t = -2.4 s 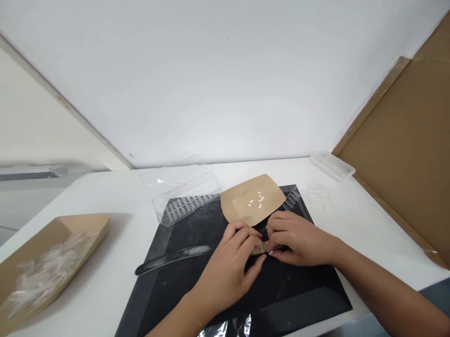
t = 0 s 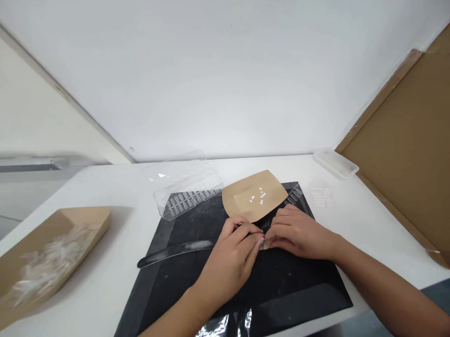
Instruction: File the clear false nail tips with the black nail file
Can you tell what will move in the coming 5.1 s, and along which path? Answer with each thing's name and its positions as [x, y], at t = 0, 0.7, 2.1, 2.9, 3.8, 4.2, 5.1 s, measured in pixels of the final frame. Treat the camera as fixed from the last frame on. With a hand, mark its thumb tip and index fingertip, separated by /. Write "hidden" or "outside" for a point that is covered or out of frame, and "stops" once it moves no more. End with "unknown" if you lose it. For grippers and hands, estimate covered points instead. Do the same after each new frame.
left hand: [259, 240]/[269, 241] [266, 248]/[268, 246] [265, 248]/[269, 246] [265, 247]/[269, 244] [259, 245]/[265, 242] stops
right hand: [271, 242]/[268, 242] [275, 241]/[270, 243] [275, 243]/[271, 246] [278, 241]/[274, 244] [282, 241]/[274, 239] [280, 240]/[271, 239] [278, 236]/[277, 237]

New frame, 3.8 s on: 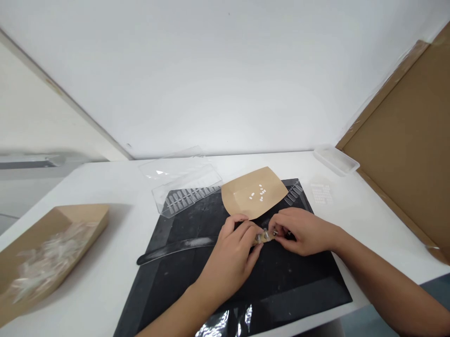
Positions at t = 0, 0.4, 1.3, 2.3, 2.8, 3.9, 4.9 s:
clear false nail tip: hidden hidden hidden [291, 233] [288, 231] [282, 224] [278, 225]
left hand: [259, 242]/[265, 239] [259, 241]/[264, 238] [258, 241]/[263, 238] [255, 243]/[262, 230] [255, 241]/[262, 231] [254, 241]/[260, 235] [254, 241]/[260, 235]
right hand: [282, 238]/[274, 236] [280, 237]/[271, 236] [278, 232]/[277, 234] [291, 229]/[293, 219] [292, 234]/[293, 228] [285, 230]/[285, 227] [279, 230]/[277, 229]

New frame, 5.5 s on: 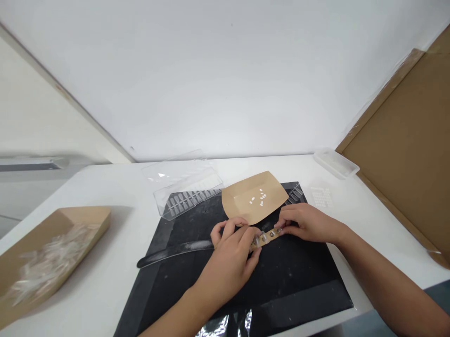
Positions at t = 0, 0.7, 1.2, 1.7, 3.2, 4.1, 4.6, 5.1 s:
black nail file: [175, 250] [175, 250] [175, 250] [175, 250] [173, 254] [229, 191] [236, 211] [225, 217]
wooden nail tip holder strip: [265, 238] [265, 239] [267, 250] [266, 256] stops
small brown paper tray with clippings: [255, 198] [255, 198] [255, 198] [255, 198] [255, 198] [254, 193] [252, 193] [248, 206]
clear false nail tip: [266, 226] [266, 226] [266, 226] [269, 230] [280, 231] [278, 203] [280, 198] [280, 206]
clear false nail tip: [280, 229] [280, 231] [283, 241] [284, 246] stops
left hand: [254, 245]/[260, 239] [255, 245]/[261, 240] [255, 254]/[262, 250] [249, 231]/[246, 232] [187, 246]/[182, 252] [229, 201]/[234, 190] [247, 226]/[248, 221] [234, 234]/[233, 238]
right hand: [282, 230]/[279, 231] [284, 232]/[280, 235] [284, 231]/[274, 226] [271, 230]/[271, 230] [279, 230]/[282, 229] [283, 207]/[275, 205] [286, 201]/[275, 198] [285, 205]/[281, 209]

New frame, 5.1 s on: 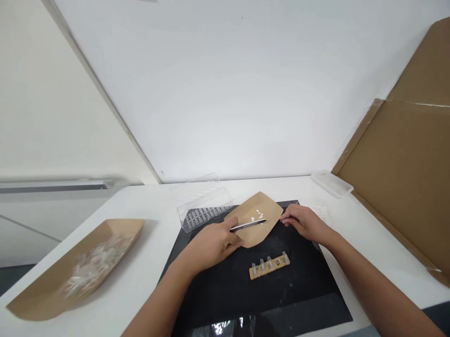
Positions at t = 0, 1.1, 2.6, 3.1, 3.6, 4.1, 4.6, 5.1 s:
black nail file: [235, 228] [255, 223] stops
clear false nail tip: [281, 219] [267, 209] [262, 216] [261, 218] [263, 211] [264, 211] [261, 217] [260, 219]
left hand: [242, 243]/[241, 248] [255, 228]/[262, 225] [256, 229]/[258, 242] stops
right hand: [286, 219]/[282, 222] [271, 209]/[273, 217] [265, 216]/[269, 224] stops

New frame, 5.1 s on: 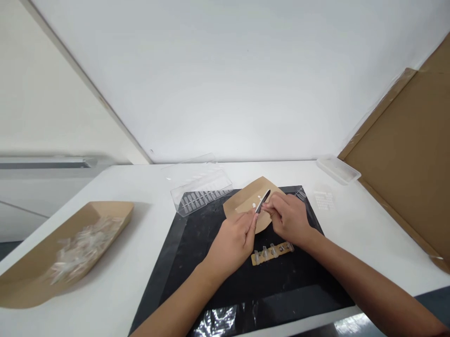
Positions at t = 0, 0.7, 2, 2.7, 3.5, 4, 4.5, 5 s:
black nail file: [257, 213] [255, 213] [256, 208] [254, 211] [218, 193] [196, 234] [185, 256] [185, 256]
clear false nail tip: [263, 206] [260, 209] [264, 200] [261, 206] [269, 208] [270, 209] [268, 222] [268, 229]
left hand: [258, 216]/[259, 230] [258, 215]/[256, 232] [257, 215]/[256, 231] [256, 217]/[255, 232] [221, 199]/[222, 202] [195, 237]/[182, 248] [260, 220]/[263, 229] [270, 227]/[270, 226]
right hand: [267, 201]/[273, 212] [266, 201]/[271, 212] [268, 200]/[272, 212] [265, 202]/[269, 213] [271, 207]/[275, 213] [273, 209]/[277, 214] [273, 222]/[280, 230] [272, 233]/[281, 243]

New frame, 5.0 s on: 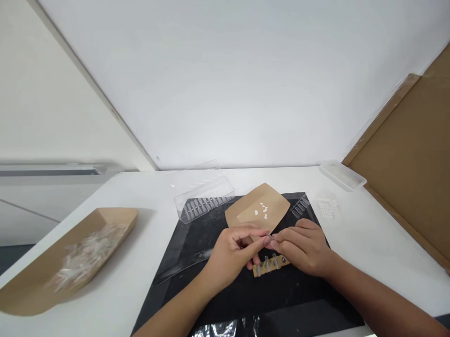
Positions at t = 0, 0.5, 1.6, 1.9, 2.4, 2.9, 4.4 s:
wooden nail tip holder strip: [273, 265] [273, 265] [277, 262] [275, 261] [277, 261] [280, 259] [281, 260]
left hand: [272, 238]/[273, 235] [279, 245]/[276, 244] [275, 253]/[274, 247] [276, 260]/[276, 253] [284, 278]/[288, 262] [293, 280]/[290, 261] [291, 266]/[287, 264]
right hand: [274, 243]/[284, 254] [273, 247]/[286, 249] [285, 269]/[286, 251] [285, 273]/[286, 253] [284, 272]/[285, 254] [289, 279]/[284, 249] [294, 280]/[284, 252]

